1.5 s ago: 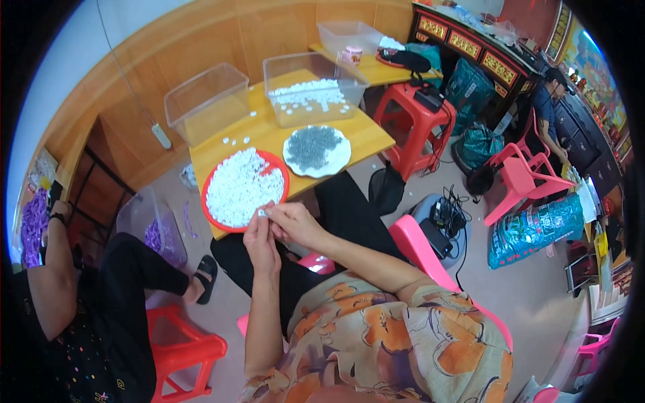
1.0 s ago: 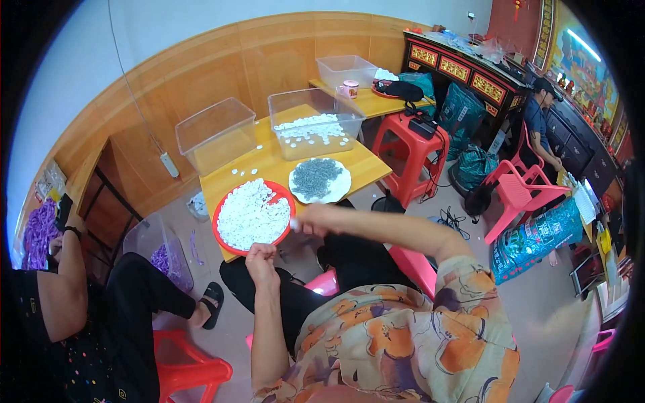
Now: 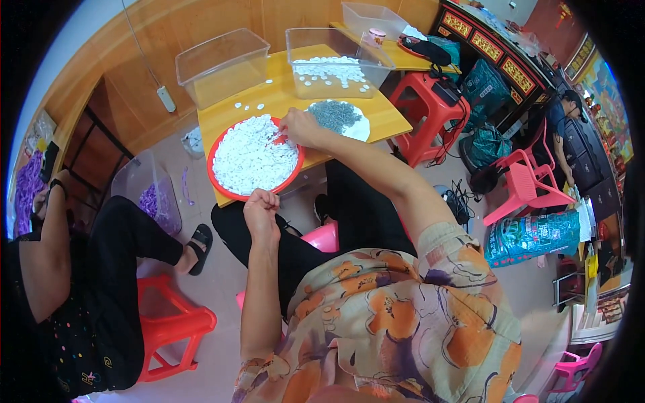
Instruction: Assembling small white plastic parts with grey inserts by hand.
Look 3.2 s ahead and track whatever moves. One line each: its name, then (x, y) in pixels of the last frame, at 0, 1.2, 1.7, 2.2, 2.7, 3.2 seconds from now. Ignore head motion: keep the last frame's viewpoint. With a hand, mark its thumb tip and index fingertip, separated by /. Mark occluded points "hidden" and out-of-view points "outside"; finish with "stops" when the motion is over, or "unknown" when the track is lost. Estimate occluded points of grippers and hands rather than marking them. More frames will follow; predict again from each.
left hand: (273, 200)/(267, 201) (275, 201)/(271, 199) (276, 192)/(276, 186) (276, 181)/(278, 173) (269, 180)/(272, 174) (273, 181)/(278, 176)
right hand: (287, 132)/(286, 131) (284, 128)/(284, 124) (282, 135)/(283, 129) (283, 181)/(290, 177) (344, 140)/(346, 140) (348, 129)/(347, 128)

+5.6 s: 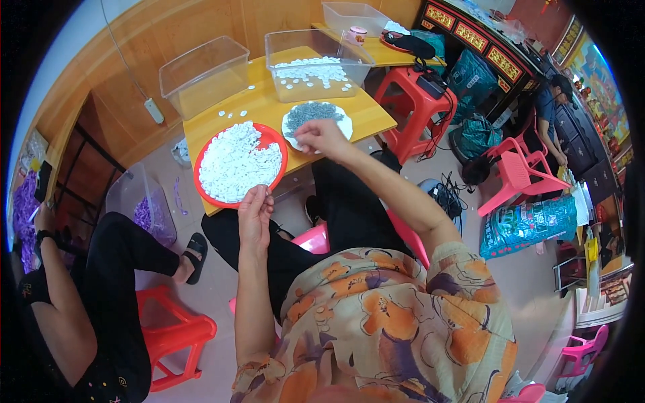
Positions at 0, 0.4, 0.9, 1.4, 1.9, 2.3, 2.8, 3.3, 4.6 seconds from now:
right hand: (303, 138)/(300, 138) (268, 181)/(268, 176) (272, 180)/(272, 176) (273, 183)/(270, 187) (277, 187)/(278, 182) (277, 191)/(280, 187) (277, 191)/(281, 187) (279, 188)/(276, 194) (279, 185)/(279, 187)

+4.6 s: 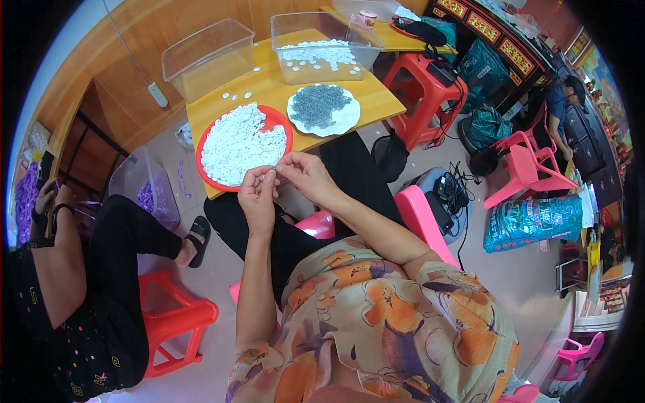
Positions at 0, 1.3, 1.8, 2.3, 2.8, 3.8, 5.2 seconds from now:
right hand: (283, 168)/(283, 171) (284, 168)/(285, 173) (319, 109)/(320, 110) (337, 112)/(348, 111) (276, 178)/(272, 171) (294, 174)/(286, 166) (291, 177)/(285, 166)

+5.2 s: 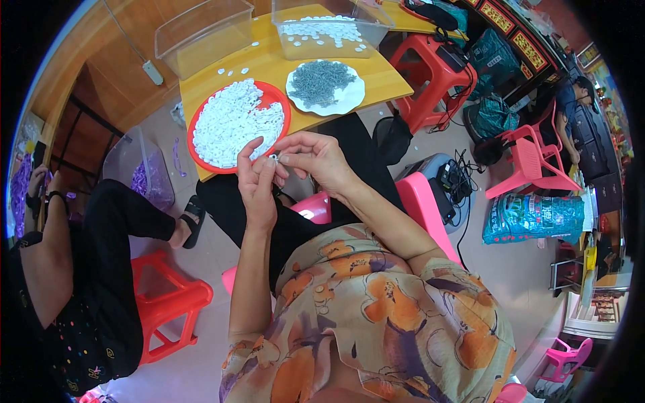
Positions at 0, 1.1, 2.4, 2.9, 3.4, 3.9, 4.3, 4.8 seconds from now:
left hand: (273, 159)/(264, 141) (281, 160)/(273, 141) (280, 159)/(281, 153) (279, 159)/(280, 153) (278, 158)/(280, 154) (274, 157)/(278, 154) stops
right hand: (287, 159)/(281, 148) (290, 158)/(284, 151) (287, 158)/(283, 154) (287, 160)/(283, 156) (287, 161)/(283, 158) stops

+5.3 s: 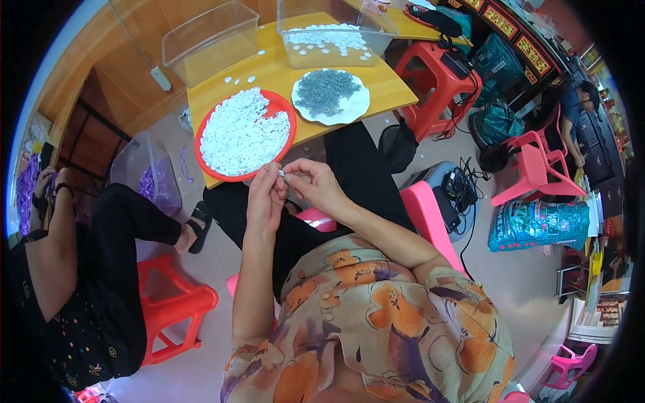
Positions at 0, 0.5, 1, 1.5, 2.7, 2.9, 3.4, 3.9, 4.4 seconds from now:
small white plastic part: (281, 173) (289, 173) (286, 169) (282, 169) (257, 185) (256, 183) (261, 180) hidden hidden
left hand: (274, 165)/(281, 166) (284, 169)/(279, 157) (288, 170)/(278, 155) (280, 169)/(280, 162) (251, 181)/(257, 184) (252, 180)/(258, 181) (258, 178)/(263, 175) (246, 180)/(250, 185) (281, 184)/(283, 177)
right hand: (290, 178)/(286, 176) (296, 169)/(287, 166) (296, 172)/(290, 169) (293, 170)/(287, 169) (298, 183)/(291, 174) (297, 183)/(290, 175) (297, 179)/(294, 171) (301, 203)/(299, 200) (294, 211)/(291, 211)

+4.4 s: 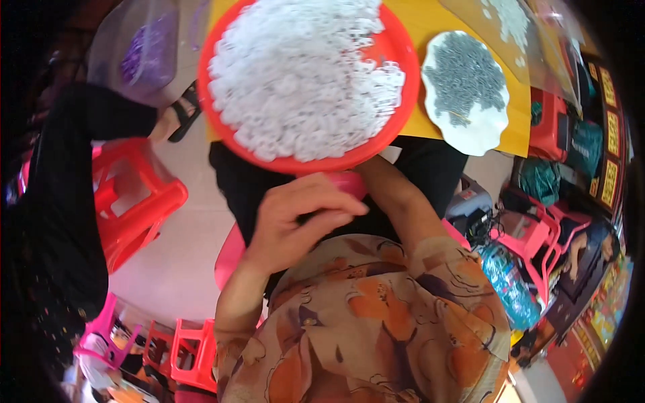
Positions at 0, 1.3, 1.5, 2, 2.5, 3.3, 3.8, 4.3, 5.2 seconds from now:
small white plastic part: hidden (321, 183) (322, 183) (375, 188) (417, 166) (425, 174) (423, 173) (436, 182) (416, 174)
small grey insert: hidden hidden hidden hidden (458, 154) (457, 193) (454, 193) hidden hidden
left hand: (342, 210)/(350, 204) (315, 179)/(326, 167) (318, 181)/(329, 171) (374, 188)/(383, 175) (416, 170)/(424, 148) (423, 176)/(430, 153) (420, 176)/(428, 156) (419, 181)/(428, 162) (411, 174)/(416, 155)
right hand: (315, 155)/(310, 148) (481, 91)/(475, 86) (488, 101)/(486, 98) (471, 105)/(473, 105) (473, 159)/(473, 153) (463, 200)/(474, 184) (457, 200)/(470, 185) (453, 194)/(471, 191) (445, 187)/(438, 179)

